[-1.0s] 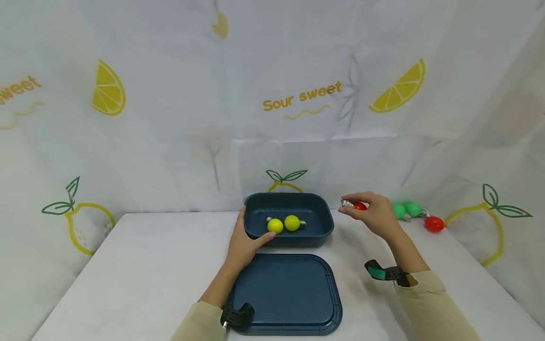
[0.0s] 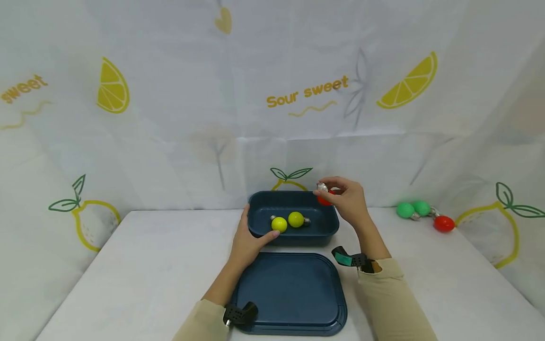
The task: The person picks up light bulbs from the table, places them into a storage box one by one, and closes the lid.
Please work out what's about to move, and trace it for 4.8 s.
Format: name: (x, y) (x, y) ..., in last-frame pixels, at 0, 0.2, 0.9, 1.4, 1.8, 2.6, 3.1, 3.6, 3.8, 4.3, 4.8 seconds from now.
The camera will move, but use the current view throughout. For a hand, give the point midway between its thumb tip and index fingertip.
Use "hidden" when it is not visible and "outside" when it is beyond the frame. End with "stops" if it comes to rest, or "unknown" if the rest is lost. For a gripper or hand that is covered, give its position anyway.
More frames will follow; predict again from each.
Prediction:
red light bulb: (326, 197) (324, 199) (319, 204) (314, 209) (311, 208) (311, 215) (310, 215) (305, 221) stops
right hand: (325, 187) (324, 190) (322, 197) (317, 202) (317, 204) (315, 209) (315, 209) (325, 198) (339, 195) (395, 194) (435, 201)

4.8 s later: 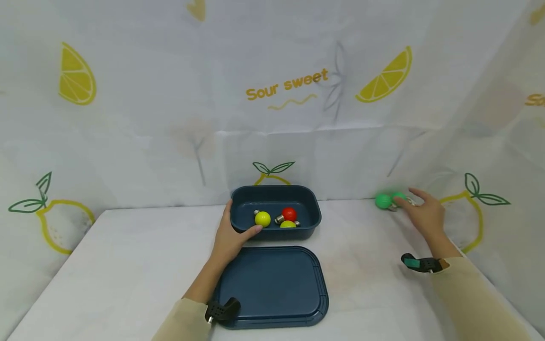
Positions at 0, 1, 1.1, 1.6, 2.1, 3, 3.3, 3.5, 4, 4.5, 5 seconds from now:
red light bulb: (420, 213) (424, 211) (424, 214) (417, 222) (410, 227) (404, 229) (401, 229) (400, 229) (398, 229) (396, 228) (392, 218)
right hand: (411, 193) (426, 209) (427, 211) (418, 218) (411, 224) (402, 225) (400, 227) (399, 226) (397, 226) (393, 223) (387, 214)

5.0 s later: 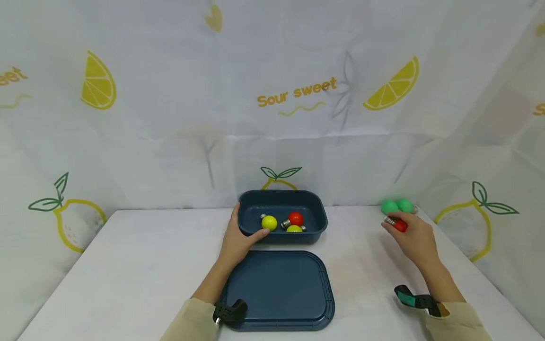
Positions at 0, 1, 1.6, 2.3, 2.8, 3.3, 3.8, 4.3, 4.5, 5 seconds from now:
red light bulb: (399, 224) (357, 196) (325, 192) (315, 196) (292, 202) (288, 207) (285, 213) (281, 218) stops
right hand: (393, 220) (349, 186) (325, 181) (318, 186) (300, 195) (295, 200) (291, 208) stops

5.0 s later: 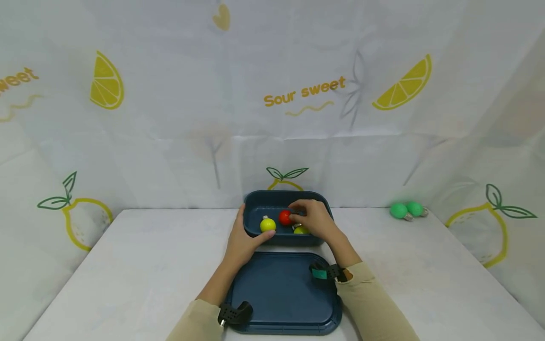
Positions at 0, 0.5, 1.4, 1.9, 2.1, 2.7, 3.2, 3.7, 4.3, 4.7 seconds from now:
green light bulb: (399, 210) (399, 210) (399, 210) (400, 210) (400, 210) (398, 212) (395, 216) (389, 216) (390, 214) (386, 207)
right hand: (295, 213) (333, 189) (383, 196) (400, 207) (399, 209) (400, 209) (397, 211) (390, 212) (396, 205) (392, 200)

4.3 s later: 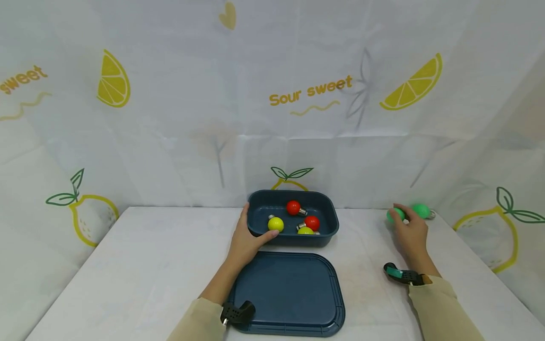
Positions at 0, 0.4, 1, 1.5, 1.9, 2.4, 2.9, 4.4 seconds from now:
green light bulb: (396, 216) (392, 209) (370, 200) (347, 202) (340, 205) (339, 206) (337, 205) (310, 201)
right hand: (402, 207) (398, 202) (370, 196) (349, 201) (342, 201) (342, 201) (337, 203) (312, 199)

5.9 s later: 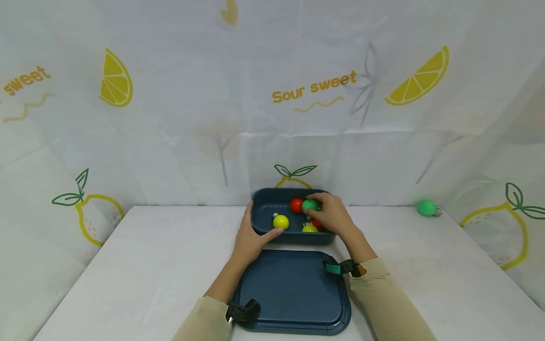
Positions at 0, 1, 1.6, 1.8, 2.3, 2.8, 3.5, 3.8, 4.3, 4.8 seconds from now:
green light bulb: (310, 207) (321, 209) stops
green light bulb: (427, 207) (427, 207) (427, 207) (427, 207) (426, 207) (424, 215) (412, 224) (404, 226) (380, 228) (361, 229)
right hand: (313, 206) (388, 188) (419, 193) (419, 200) (430, 208) (428, 215) (412, 221) (404, 221) (380, 223) (360, 225)

